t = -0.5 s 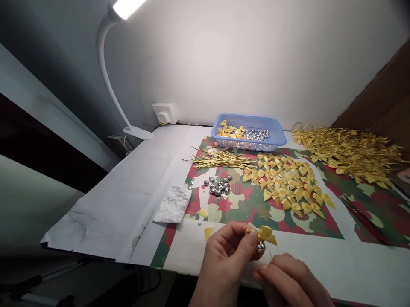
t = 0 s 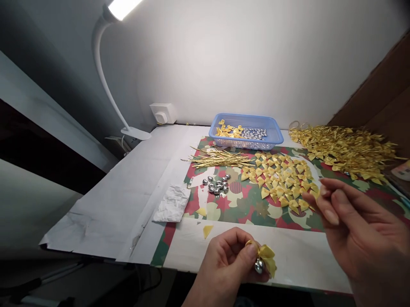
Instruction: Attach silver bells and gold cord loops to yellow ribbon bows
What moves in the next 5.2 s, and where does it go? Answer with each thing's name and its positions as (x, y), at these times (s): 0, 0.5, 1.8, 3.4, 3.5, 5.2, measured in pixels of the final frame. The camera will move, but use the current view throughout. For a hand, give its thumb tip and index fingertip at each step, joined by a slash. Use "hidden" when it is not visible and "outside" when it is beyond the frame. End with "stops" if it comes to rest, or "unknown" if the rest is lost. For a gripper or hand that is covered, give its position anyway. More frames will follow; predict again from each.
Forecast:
yellow ribbon bow: (266, 257) (266, 267) (263, 260) (260, 240) (261, 241) (267, 238)
silver bell: (259, 266) (259, 274) (262, 267) (257, 246) (257, 245) hidden
left hand: (266, 240)/(260, 257) (268, 251)/(265, 267) (272, 265)/(264, 237) (253, 237)/(264, 242) (253, 237)/(263, 242) (270, 193)/(262, 195)
right hand: (330, 193)/(325, 184) (307, 223)/(298, 223) (289, 250)/(277, 252) (270, 238)/(263, 242) (283, 234)/(270, 227) (298, 229)/(267, 258)

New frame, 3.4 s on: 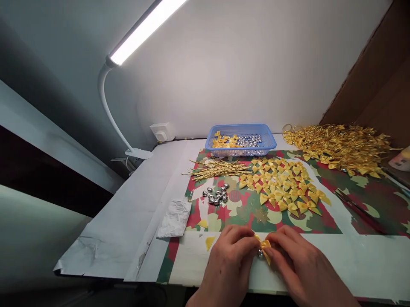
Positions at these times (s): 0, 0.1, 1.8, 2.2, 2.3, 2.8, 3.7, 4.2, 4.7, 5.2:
gold cord loop: (288, 278) (288, 278) hidden (272, 253) (270, 257) (272, 264) (271, 263) (274, 269) (275, 273) (276, 274)
left hand: (254, 244)/(265, 249) (254, 245)/(265, 249) (258, 201)/(252, 203) (272, 255)/(269, 257) (277, 263)/(273, 258) (273, 270)/(269, 265) (274, 269)/(276, 281) (278, 279)/(277, 285) (284, 290)/(271, 256) (271, 268)/(273, 264)
right hand: (271, 244)/(266, 249) (284, 239)/(271, 233) (287, 232)/(265, 265) (274, 230)/(265, 237) (272, 246)/(264, 241) (289, 261)/(274, 247) (284, 262)/(272, 247) (289, 268)/(276, 262) (288, 264)/(283, 278) (282, 259)/(279, 272)

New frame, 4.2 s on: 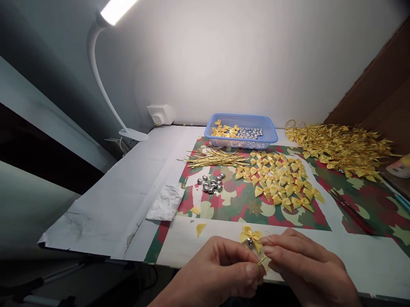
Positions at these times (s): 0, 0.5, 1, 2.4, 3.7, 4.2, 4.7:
yellow ribbon bow: (251, 236) (251, 236) (251, 236) (253, 237) (266, 245) (249, 235) (254, 243)
silver bell: (250, 243) hidden hidden (250, 243) hidden hidden (254, 252)
gold cord loop: (261, 260) (262, 264) (262, 264) (271, 259) (268, 264) (400, 264) (266, 287)
left hand: (265, 271)/(263, 276) (269, 281)/(259, 247) (259, 259)/(261, 255) (236, 230)/(249, 225) (250, 238)/(258, 239) (226, 238)/(244, 248) (245, 247)/(250, 243)
right hand: (277, 260)/(265, 254) (275, 256)/(269, 269) (270, 251)/(266, 263) (281, 248)/(277, 254) (280, 252)/(270, 255) (368, 248)/(366, 244) (279, 257)/(273, 266)

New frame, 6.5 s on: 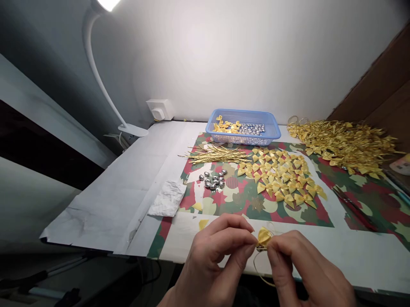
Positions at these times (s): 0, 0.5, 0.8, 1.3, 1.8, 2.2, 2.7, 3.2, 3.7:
yellow ribbon bow: (263, 237) (264, 238) (262, 240) (260, 242) (256, 240) (255, 237) (254, 238) stops
gold cord loop: hidden (262, 270) (258, 266) (260, 256) (255, 256) (253, 260) (254, 261) (257, 262) (252, 268)
left hand: (250, 247)/(267, 253) (249, 253)/(266, 255) (248, 248)/(262, 256) (246, 247)/(260, 253) (239, 248)/(257, 254) (240, 250)/(260, 252) (243, 251)/(259, 250) (242, 255)/(261, 257) (242, 246)/(253, 258)

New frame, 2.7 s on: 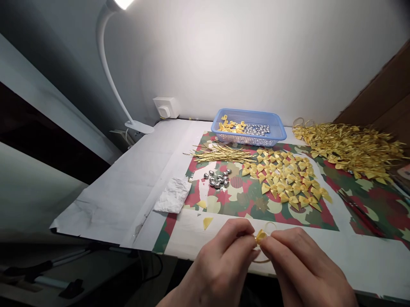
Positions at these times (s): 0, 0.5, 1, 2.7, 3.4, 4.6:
yellow ribbon bow: (260, 236) (259, 236) (259, 238) (254, 228) (250, 221) (249, 227)
silver bell: hidden hidden hidden (253, 237) (249, 230) (248, 237)
gold cord loop: (260, 258) (263, 260) (258, 265) (250, 239) stops
left hand: (249, 248)/(266, 248) (248, 252)/(268, 255) (248, 244)/(259, 255) (249, 232)/(248, 237) (247, 225)/(243, 230) (245, 232)/(245, 239)
right hand: (277, 253)/(261, 247) (274, 246)/(261, 247) (268, 246)/(263, 256) (281, 241)/(268, 241) (270, 238)/(261, 236) (265, 243)/(256, 240)

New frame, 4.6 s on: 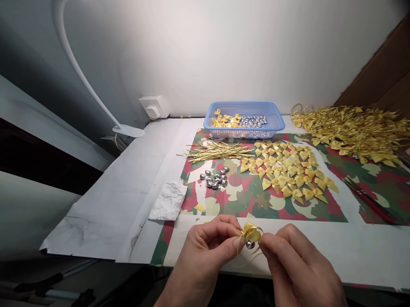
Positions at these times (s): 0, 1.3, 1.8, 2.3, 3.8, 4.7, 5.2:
yellow ribbon bow: (250, 233) (252, 234) (251, 235) (250, 236) (249, 246) (251, 252) (253, 247)
silver bell: (250, 244) (254, 249) (252, 251) (253, 252) (254, 264) (256, 272) (256, 270)
left hand: (247, 238)/(247, 247) (250, 239)/(250, 247) (248, 241)/(251, 247) (250, 242)/(247, 250) (253, 254)/(248, 264) (257, 262)/(250, 266) (258, 261)/(251, 269)

